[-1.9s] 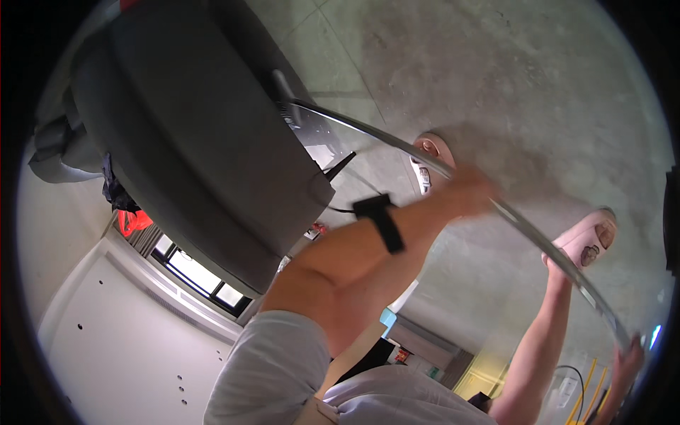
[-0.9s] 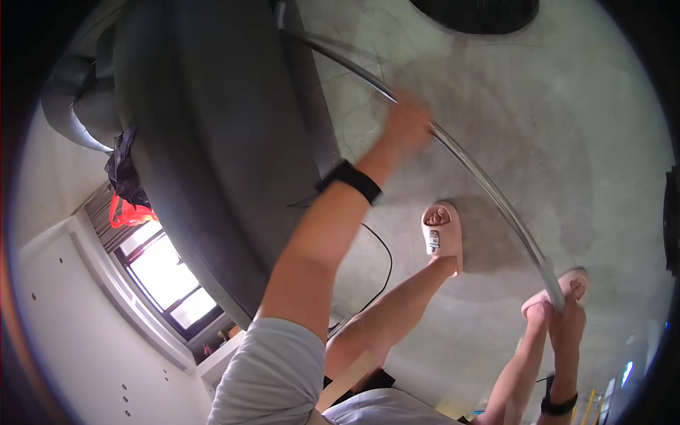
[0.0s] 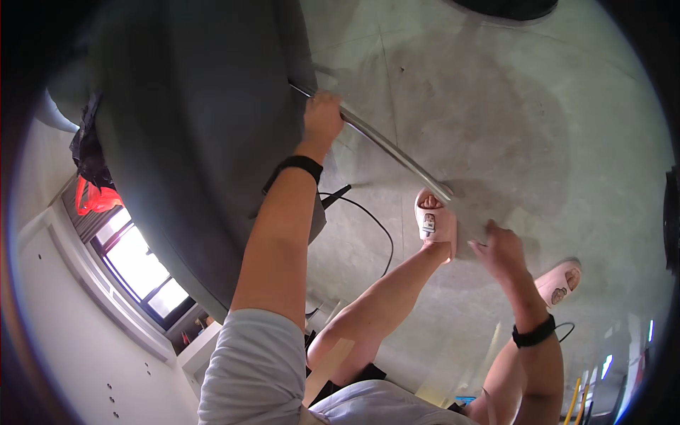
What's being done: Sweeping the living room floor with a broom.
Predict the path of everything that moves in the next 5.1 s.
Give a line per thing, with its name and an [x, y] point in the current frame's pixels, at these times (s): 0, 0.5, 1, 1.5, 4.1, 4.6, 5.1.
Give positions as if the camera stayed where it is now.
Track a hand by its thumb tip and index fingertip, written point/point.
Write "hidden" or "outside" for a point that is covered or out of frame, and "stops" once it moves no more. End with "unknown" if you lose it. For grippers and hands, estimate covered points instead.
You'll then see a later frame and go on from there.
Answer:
broom with metal handle and grey bristles: [351, 119] [410, 144] [439, 256] outside outside outside outside
left hand: [336, 115]/[337, 107] [457, 201]/[455, 191] [489, 319]/[486, 312] unknown
right hand: [476, 244]/[488, 235] [578, 366]/[587, 355] unknown

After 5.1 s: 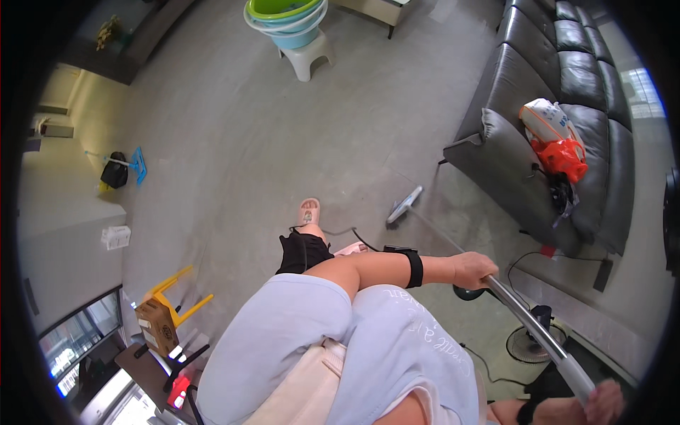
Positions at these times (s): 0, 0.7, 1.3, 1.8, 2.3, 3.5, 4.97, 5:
broom with metal handle and grey bristles: [491, 283] [434, 165] [454, 93] [440, 19] [447, 8] [504, 23] [515, 6] [517, 4]
left hand: [484, 283]/[483, 276] [424, 178]/[424, 174] [479, 155]/[479, 152] [434, 48]/[429, 45] [443, 35]/[436, 32] [511, 64]/[512, 60] [504, 19]/[503, 17] [507, 19]/[506, 17]

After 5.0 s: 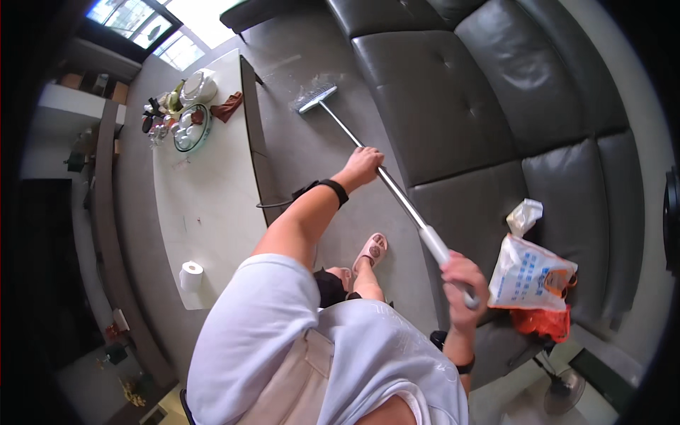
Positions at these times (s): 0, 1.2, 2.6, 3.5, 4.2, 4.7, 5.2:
broom with metal handle and grey bristles: [384, 175] [330, 24] outside outside outside outside outside
left hand: [385, 172]/[379, 170] [372, 63]/[372, 58] outside outside outside outside outside
right hand: [455, 283]/[462, 280] outside outside unknown

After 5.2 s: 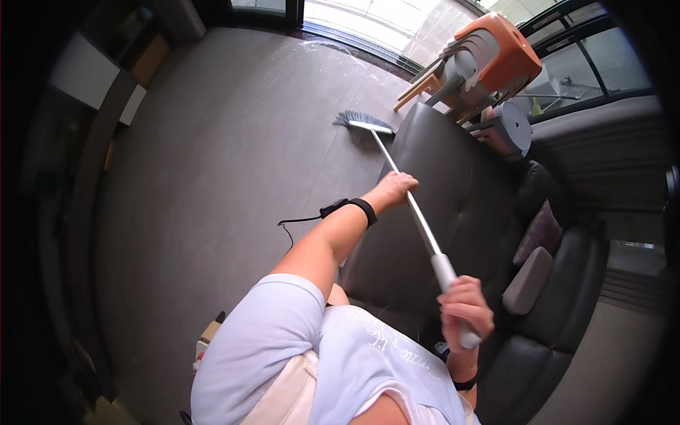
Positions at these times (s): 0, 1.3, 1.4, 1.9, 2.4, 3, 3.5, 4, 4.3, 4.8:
broom with metal handle and grey bristles: [410, 199] [391, 8] [388, 8] [275, 153] [306, 22] [195, 169] [212, 112] [240, 136] [259, 272] [240, 213]
left hand: [410, 201]/[414, 195] [428, 50]/[424, 45] [432, 45]/[427, 39] [281, 188]/[277, 178] [354, 25]/[350, 20] [252, 130]/[235, 127] [253, 79]/[247, 80] [267, 90]/[256, 92] [273, 272]/[266, 272] [265, 178]/[257, 176]
right hand: [453, 316]/[458, 314] [518, 20]/[521, 18] [545, 15]/[546, 15] [350, 63]/[339, 60] outside outside outside unknown

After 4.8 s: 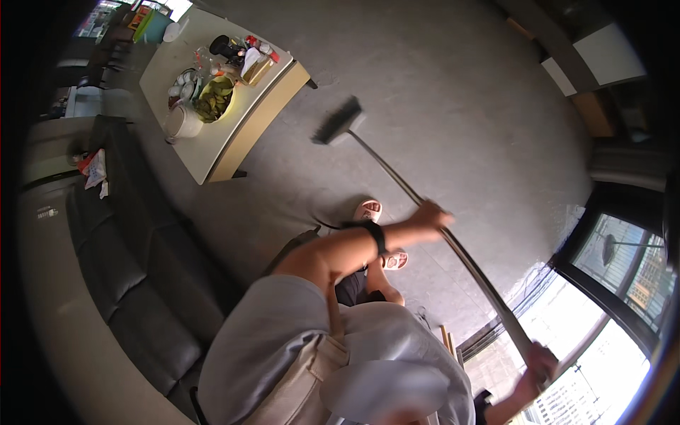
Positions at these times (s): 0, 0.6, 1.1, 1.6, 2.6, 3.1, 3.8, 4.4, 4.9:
broom with metal handle and grey bristles: [420, 201] [431, 258] [511, 322] [512, 259] [532, 143] outside outside outside outside
left hand: [440, 228]/[445, 219] [440, 278]/[452, 260] [501, 331]/[512, 327] [510, 297]/[523, 289] [560, 183]/[567, 168] [370, 27]/[372, 21] outside outside outside
right hand: [531, 370]/[536, 361] outside outside unknown

